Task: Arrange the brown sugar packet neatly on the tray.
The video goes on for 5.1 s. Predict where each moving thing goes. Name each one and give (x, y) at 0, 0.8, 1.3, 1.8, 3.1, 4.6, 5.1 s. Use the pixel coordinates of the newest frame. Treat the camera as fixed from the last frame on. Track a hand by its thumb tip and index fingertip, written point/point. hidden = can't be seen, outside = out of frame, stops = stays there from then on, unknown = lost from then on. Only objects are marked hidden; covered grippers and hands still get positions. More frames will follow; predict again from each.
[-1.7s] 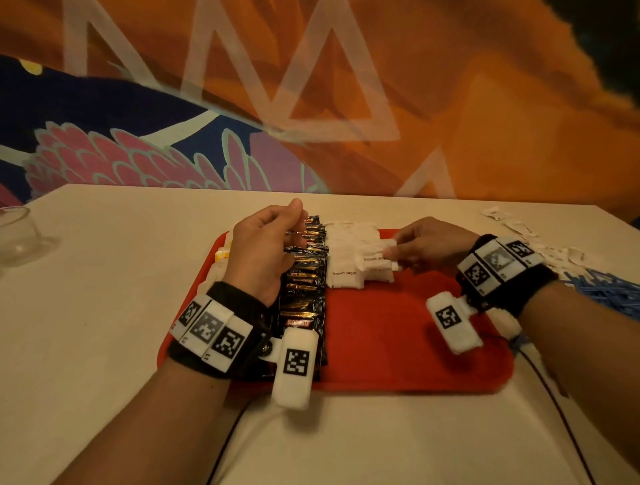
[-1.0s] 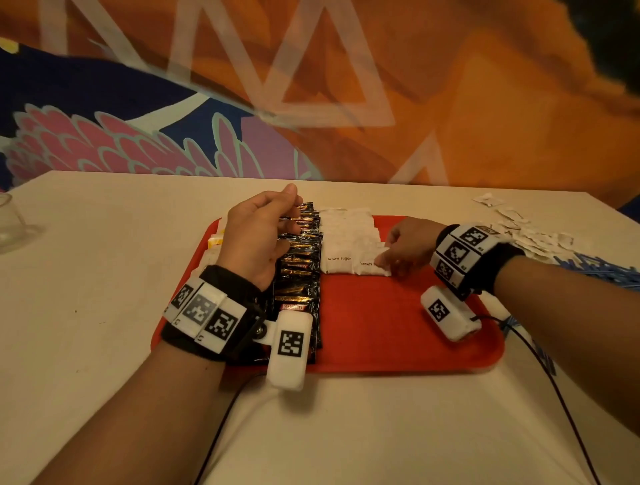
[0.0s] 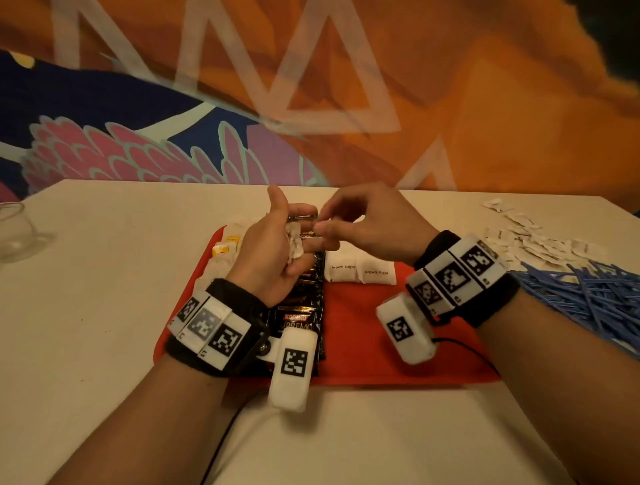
white brown sugar packet: (294, 241) (316, 215) (320, 227) (323, 220) (348, 272) (342, 277) (342, 277)
left hand: (273, 184)/(315, 211) (309, 205)/(317, 214) (316, 211)/(317, 206) (307, 207)/(312, 209) (288, 199)/(298, 197) (297, 205)/(312, 205) (301, 206)/(319, 207)
right hand: (312, 226)/(317, 223) (321, 223)/(325, 203) (327, 233)/(324, 222) (327, 210)/(328, 203) (360, 273)/(365, 266) (503, 260)/(480, 233) (498, 256)/(489, 238)

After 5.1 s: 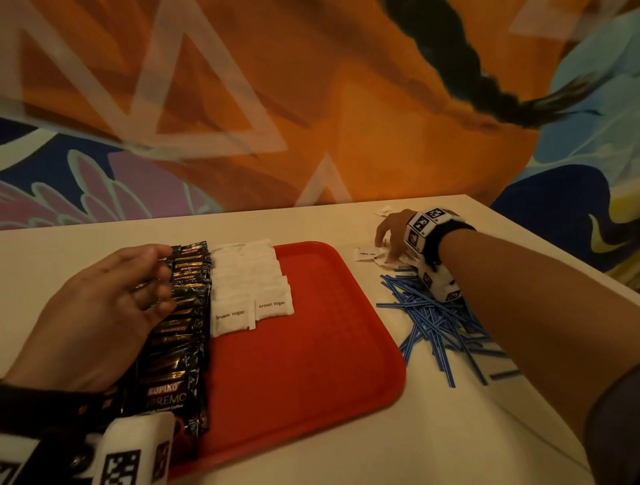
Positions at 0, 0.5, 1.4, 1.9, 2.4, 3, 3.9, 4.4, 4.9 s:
bunch of white sugar packets: (393, 254) (386, 240) (74, 314) (91, 308) (99, 306) (115, 305) (108, 325) (69, 320) (50, 298)
white brown sugar packet: hidden hidden hidden hidden hidden (216, 379) (258, 376) (208, 296) (183, 266)
left hand: (151, 254)/(172, 252) (153, 258)/(173, 256) (114, 239)/(183, 238) (149, 250)/(178, 240) (145, 250)/(180, 245) (138, 244)/(186, 258) (168, 263)/(173, 246) (204, 263)/(210, 277) (183, 259)/(181, 269)
right hand: (390, 263)/(381, 246) (387, 240)/(384, 235) (156, 291)/(133, 277) (140, 302)/(134, 273) (141, 285)/(154, 274) (162, 264)/(172, 267) (266, 379)/(259, 356) (232, 287)/(212, 273) (198, 240)/(203, 234)

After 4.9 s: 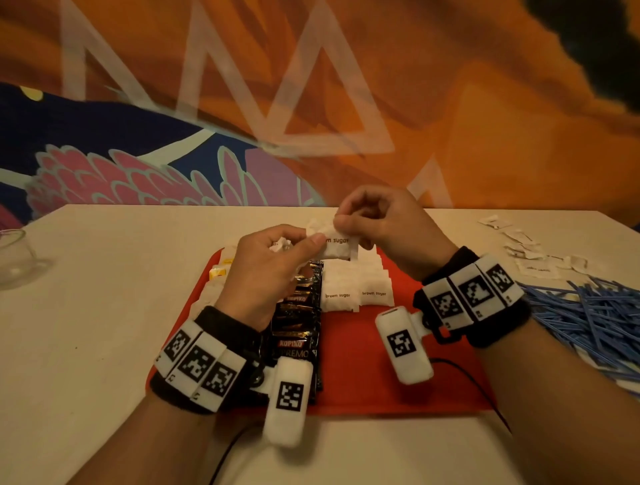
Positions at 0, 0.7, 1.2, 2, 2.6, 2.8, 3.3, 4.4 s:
bunch of white sugar packets: (281, 244) (273, 243) (283, 269) (285, 269) (284, 265) (281, 256) (280, 258) (268, 242)
white brown sugar packet: (333, 241) (322, 234) (368, 288) (374, 303) stops
white brown sugar packet: hidden hidden hidden hidden hidden hidden (281, 263) (313, 221)
left hand: (321, 238)/(318, 246) (308, 222)/(308, 236) (300, 220)/(309, 236) (300, 220)/(309, 237) (271, 206)/(312, 238) (263, 204)/(302, 232) (267, 203)/(293, 242) (304, 228)/(304, 226)
right hand: (333, 223)/(339, 219) (330, 231)/(337, 235) (373, 286)/(378, 283) (360, 301)/(362, 291) (323, 247)/(329, 243) (292, 254)/(300, 246) (283, 260)/(288, 262) (328, 210)/(330, 206)

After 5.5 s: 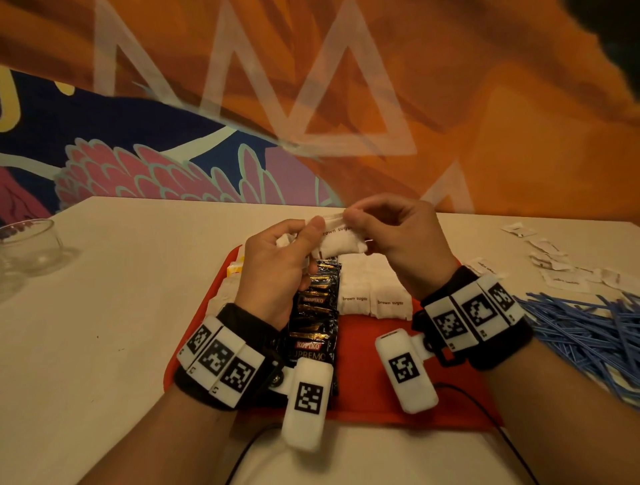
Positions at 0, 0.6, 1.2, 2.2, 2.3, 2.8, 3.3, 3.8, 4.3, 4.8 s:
bunch of white sugar packets: (287, 241) (294, 250) (302, 260) (307, 258) (308, 262) (306, 262) (304, 252) (289, 239) stops
white brown sugar packet: (337, 235) (363, 279) (358, 307) stops
left hand: (319, 218)/(322, 232) (312, 212)/(319, 232) (312, 212)/(317, 231) (298, 220)/(326, 237) (303, 223)/(327, 239) (306, 210)/(328, 234) (307, 214)/(317, 230) (326, 223)/(328, 225) (328, 225)/(331, 221) (325, 223)/(325, 225)
right hand: (345, 214)/(347, 214) (363, 276)/(371, 271) (359, 304)/(372, 298) (322, 242)/(334, 245) (315, 248)/(329, 251) (351, 219)/(359, 223) (338, 251)/(347, 220) (342, 237)/(352, 221) (346, 220)/(346, 221) (342, 228)/(344, 227)

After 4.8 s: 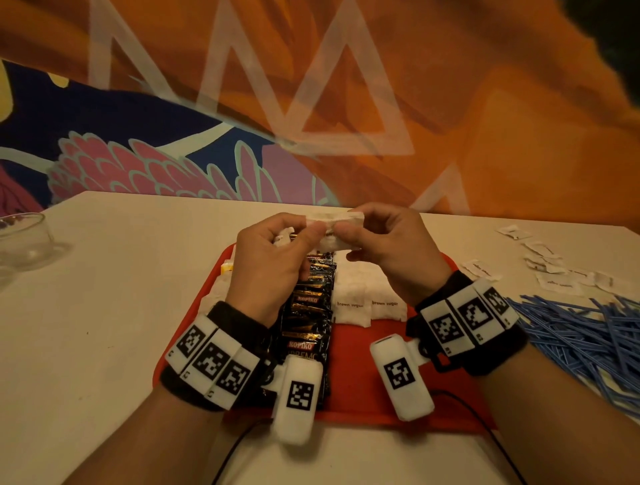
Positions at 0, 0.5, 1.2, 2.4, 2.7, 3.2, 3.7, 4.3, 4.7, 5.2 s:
bunch of white sugar packets: (284, 237) (281, 236) (289, 237) (307, 263) (309, 264) hidden hidden hidden hidden hidden
white brown sugar packet: (333, 229) (334, 244) (391, 304) (388, 312) stops
white brown sugar packet: hidden hidden hidden hidden (311, 253) (336, 234) (328, 227) (330, 226) (333, 234) (325, 234)
left hand: (320, 222)/(320, 223) (311, 221)/(316, 228) (321, 219)/(324, 234) (300, 206)/(333, 241) (289, 202)/(339, 256) (328, 226)/(340, 233) (319, 223)/(322, 230) (321, 224)/(319, 229) (325, 229)/(321, 237) (303, 212)/(313, 227)
right hand: (336, 227)/(339, 226) (334, 248)/(344, 256) (397, 308)/(405, 307) (342, 274)/(351, 267) (306, 263)/(308, 243) (331, 242)/(340, 222) (348, 237)/(349, 222) (350, 213)/(350, 223) (338, 225)/(342, 221) (328, 237)/(338, 239)

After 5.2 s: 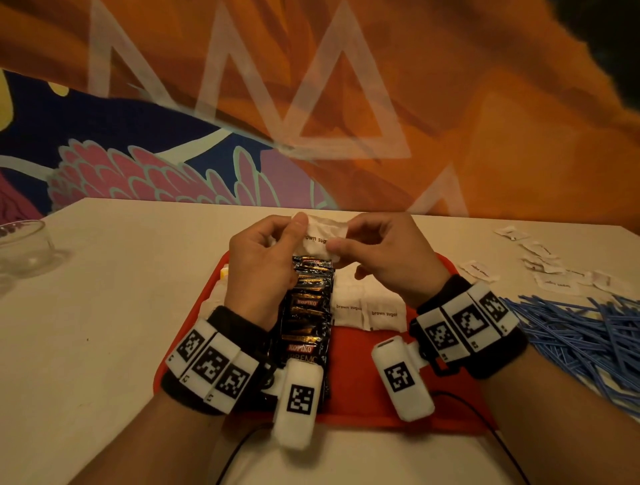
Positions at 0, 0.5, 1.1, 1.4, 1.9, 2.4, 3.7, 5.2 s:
white brown sugar packet: (323, 237) (339, 246) (356, 312) (351, 317) (350, 325) (353, 320) stops
white brown sugar packet: hidden hidden hidden hidden hidden (292, 254) (330, 241) (321, 240)
left hand: (301, 216)/(311, 231) (328, 230)/(324, 251) (294, 211)/(301, 230) (294, 211)/(302, 230) (287, 208)/(300, 229) (288, 242)/(306, 226) (317, 224)/(321, 224) (297, 213)/(309, 227)
right hand: (326, 240)/(336, 243) (347, 249)/(364, 245) (371, 314)/(376, 302) (357, 320)/(368, 308) (351, 320)/(347, 313) (340, 249)/(345, 244) (326, 241)/(330, 225) (335, 222)/(335, 244)

